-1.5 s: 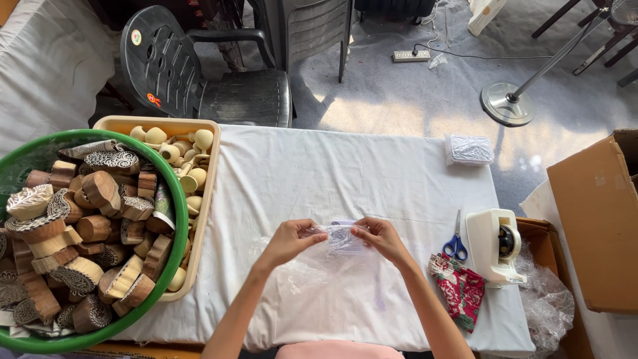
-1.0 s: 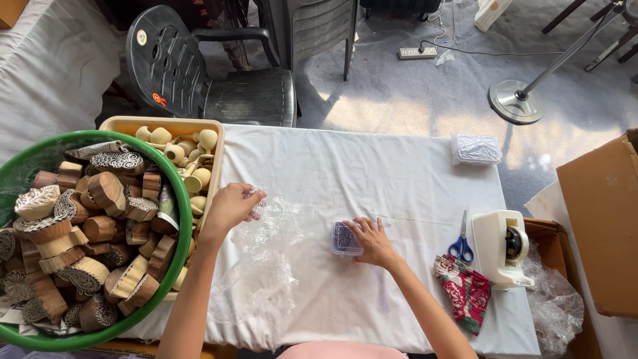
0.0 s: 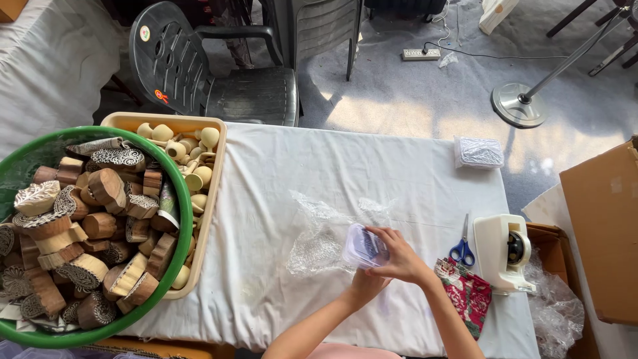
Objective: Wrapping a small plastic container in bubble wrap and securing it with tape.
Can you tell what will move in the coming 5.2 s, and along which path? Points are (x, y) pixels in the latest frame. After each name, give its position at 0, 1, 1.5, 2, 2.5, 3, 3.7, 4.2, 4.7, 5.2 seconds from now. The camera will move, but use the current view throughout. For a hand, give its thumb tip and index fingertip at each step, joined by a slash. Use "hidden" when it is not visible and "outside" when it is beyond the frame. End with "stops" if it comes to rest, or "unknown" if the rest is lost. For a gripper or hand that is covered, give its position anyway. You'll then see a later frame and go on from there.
small purple plastic container: (366, 247) (361, 239) (361, 238) (361, 241) (367, 240) (362, 240) (354, 244) (348, 247) stops
clear bubble wrap sheet: (329, 237) (335, 246) (333, 250) (344, 255) (365, 282) (347, 256) (346, 249) (347, 247) (344, 246) (340, 237)
left hand: (392, 274)/(387, 258) (322, 269)/(299, 229) (308, 245)/(300, 237) (346, 256)/(354, 240) (356, 279)/(345, 264) (341, 274)/(339, 224) (315, 241)/(302, 209) (311, 208)/(308, 206) (307, 224)/(286, 218) (305, 253)/(295, 245)
right hand: (370, 270)/(369, 224) (365, 261)/(361, 222) (365, 261)/(361, 223) (364, 260)/(364, 226) (373, 251)/(375, 237) (373, 236)/(372, 228) (365, 237)/(373, 232) (360, 241)/(368, 233) (334, 210)/(340, 197) (326, 193)/(326, 195)

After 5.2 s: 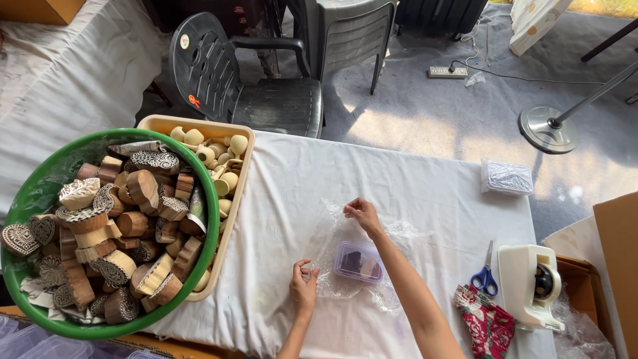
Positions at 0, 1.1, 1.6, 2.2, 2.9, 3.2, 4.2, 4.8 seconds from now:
clear bubble wrap sheet: (355, 255) (353, 255) (358, 259) (357, 260) (357, 265) (356, 265) (362, 267) (359, 263)
left hand: (320, 270)/(309, 260) (413, 288)/(417, 275) unknown
right hand: (343, 210)/(343, 211) (348, 260)/(362, 238) (346, 271)/(362, 241) (362, 264)/(373, 244) (401, 239)/(403, 229) (398, 262)/(393, 244) (373, 252)/(367, 241) (376, 272)/(372, 260)

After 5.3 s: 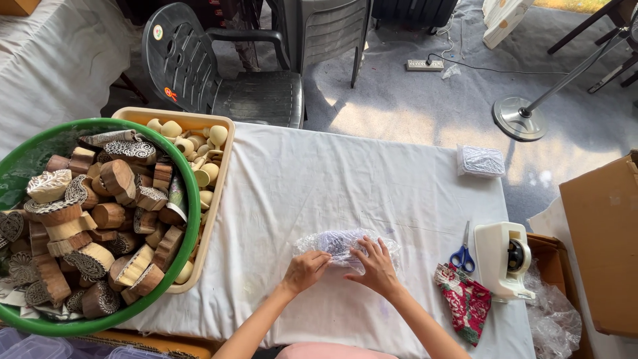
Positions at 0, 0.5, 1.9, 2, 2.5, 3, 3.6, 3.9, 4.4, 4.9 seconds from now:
small purple plastic container: (343, 248) (348, 251) (347, 251) (344, 250) (346, 247) (353, 241) stops
clear bubble wrap sheet: (346, 250) (353, 256) (351, 256) (348, 255) (354, 251) (363, 242) stops
strip of clear tape: hidden hidden hidden hidden hidden (514, 263) (518, 280) (522, 281) (523, 279) (528, 283)
left hand: (327, 264)/(329, 259) (332, 261)/(327, 258) (341, 258)/(338, 253) (339, 258)/(338, 245) (340, 256)/(332, 230) (350, 250)/(334, 229) stops
right hand: (344, 276)/(351, 249) (338, 264)/(339, 255) (344, 259)/(348, 255) (343, 258)/(346, 254) (408, 238)/(402, 233) (515, 264)/(524, 267) (521, 282)/(527, 290) (524, 277)/(529, 283) (528, 276)/(524, 278) (533, 285)/(533, 285)

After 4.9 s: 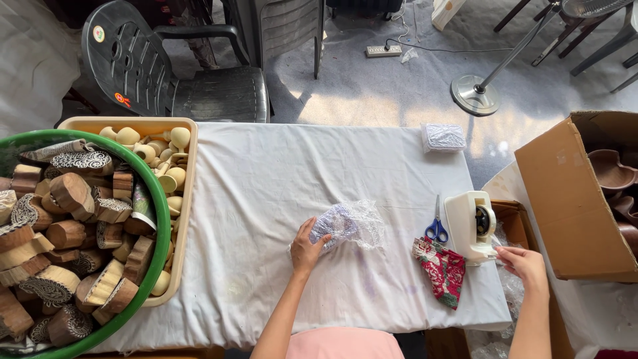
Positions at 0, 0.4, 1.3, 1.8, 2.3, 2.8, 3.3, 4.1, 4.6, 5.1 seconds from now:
small purple plastic container: (333, 226) (333, 227) (333, 225) (333, 224) (332, 224) (331, 223) (332, 227) (338, 247) stops
clear bubble wrap sheet: (342, 226) (341, 227) (342, 225) (341, 224) (341, 223) (340, 222) (340, 226) (340, 246) stops
strip of clear tape: (494, 246) (493, 257) (480, 290) (331, 239) (330, 234) (326, 231) (333, 235) hidden hidden hidden
left hand: (332, 236)/(313, 217) (332, 237)/(313, 218) (332, 236)/(313, 219) (330, 237)/(312, 220) (323, 232)/(312, 219) (321, 231)/(312, 218) (320, 231)/(311, 218) (331, 258)/(320, 249) (339, 240)/(336, 223) (338, 237)/(336, 221)
right hand: (499, 247)/(498, 247) (496, 256)/(507, 258) (480, 285)/(493, 291) (334, 241)/(335, 235) (329, 234)/(335, 229) (325, 232)/(337, 229) (332, 233)/(341, 243) (356, 231)/(368, 223) (349, 224)/(347, 223) (344, 237)/(348, 226)

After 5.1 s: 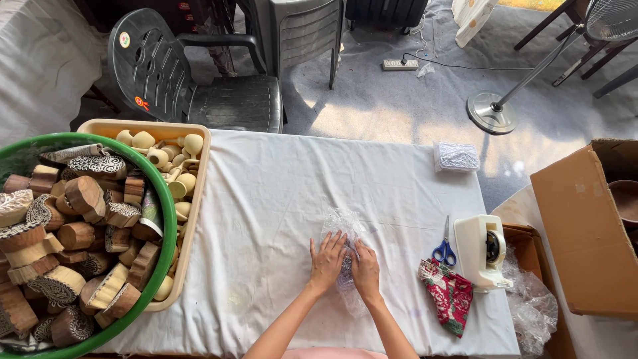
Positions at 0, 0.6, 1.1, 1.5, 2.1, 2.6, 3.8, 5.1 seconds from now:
small purple plastic container: (345, 261) (345, 261) (345, 259) (344, 259) (347, 262) (346, 260) (358, 252) (359, 250)
clear bubble wrap sheet: (346, 260) (345, 263) (345, 260) (342, 259) (345, 261) (343, 254) (358, 251) (358, 249)
strip of clear tape: hidden hidden hidden hidden hidden hidden (501, 271) (507, 290)
left hand: (345, 251)/(344, 234) (339, 237)/(339, 236) (342, 225)/(327, 225) (325, 223)/(314, 219) (340, 247)/(345, 237) stops
right hand: (352, 252)/(356, 240) (352, 256)/(349, 245) (353, 257)/(348, 245) (352, 257)/(347, 244) (354, 256)/(351, 245) (337, 273)/(364, 248) (506, 272)/(513, 275) (505, 291)/(516, 292)

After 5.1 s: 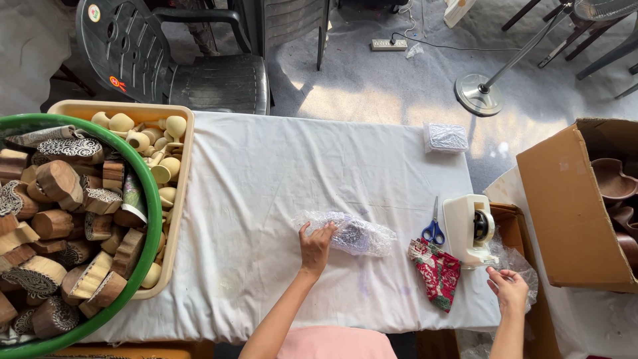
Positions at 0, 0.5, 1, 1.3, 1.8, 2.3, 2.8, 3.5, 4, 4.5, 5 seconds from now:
strip of clear tape: (489, 267) (481, 295) (401, 261) (341, 224) (336, 225) (338, 228) hidden hidden hidden hidden hidden
left hand: (332, 232)/(334, 225) (332, 234)/(335, 226) (333, 233)/(328, 218) (332, 232)/(328, 217) (333, 233)/(329, 217) (332, 233)/(328, 219) (297, 232)/(284, 229) (323, 226)/(320, 219) (339, 234)/(330, 220) (350, 244)/(337, 223) (332, 237)/(331, 224)
right hand: (488, 269)/(498, 269) (482, 292)/(494, 296) (401, 262)/(410, 264) (341, 222)/(352, 225) (335, 223)/(348, 225) (333, 225)/(355, 210) (334, 238)/(343, 219) (319, 257)/(325, 230) (349, 242)/(350, 230) (354, 247)/(345, 222) (355, 246)/(343, 222)

